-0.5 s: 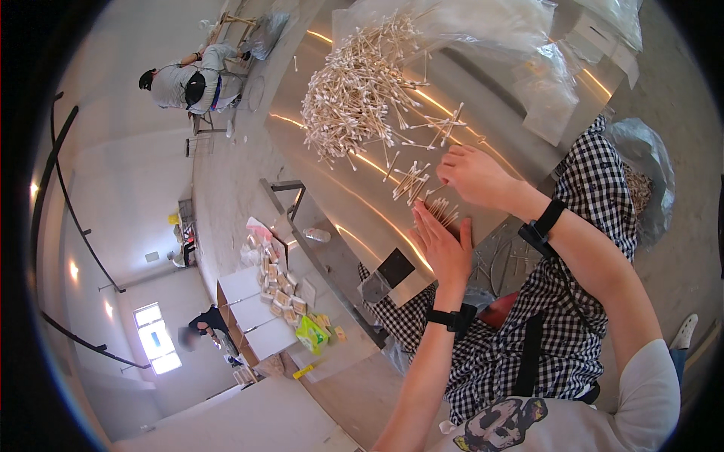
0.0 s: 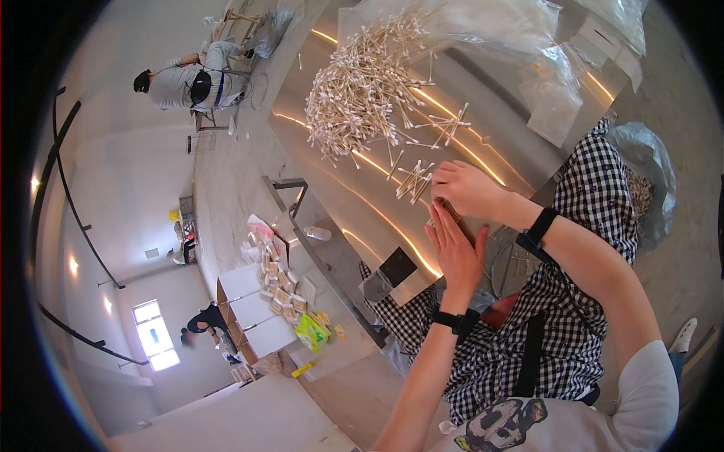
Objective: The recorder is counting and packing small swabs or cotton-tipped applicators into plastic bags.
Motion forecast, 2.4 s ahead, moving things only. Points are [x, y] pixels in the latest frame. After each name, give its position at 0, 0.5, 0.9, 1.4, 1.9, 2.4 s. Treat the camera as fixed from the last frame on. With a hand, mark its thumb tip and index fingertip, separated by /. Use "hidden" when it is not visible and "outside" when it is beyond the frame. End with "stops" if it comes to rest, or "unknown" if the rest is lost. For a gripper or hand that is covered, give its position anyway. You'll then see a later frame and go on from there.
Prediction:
aligned bundle of cotton swabs: [450, 212] [446, 212] [449, 208] [448, 199] [433, 194] [434, 204]
small loose bunch of cotton swabs: [414, 181] [417, 176] [434, 191] hidden hidden hidden
left hand: [483, 226]/[436, 206] [410, 189]/[402, 163] [427, 202]/[421, 185] [470, 200]/[423, 188] [435, 187]/[403, 176] [414, 191]/[410, 189]
right hand: [447, 195]/[439, 192] [452, 178]/[441, 171] [449, 174]/[441, 169] stops

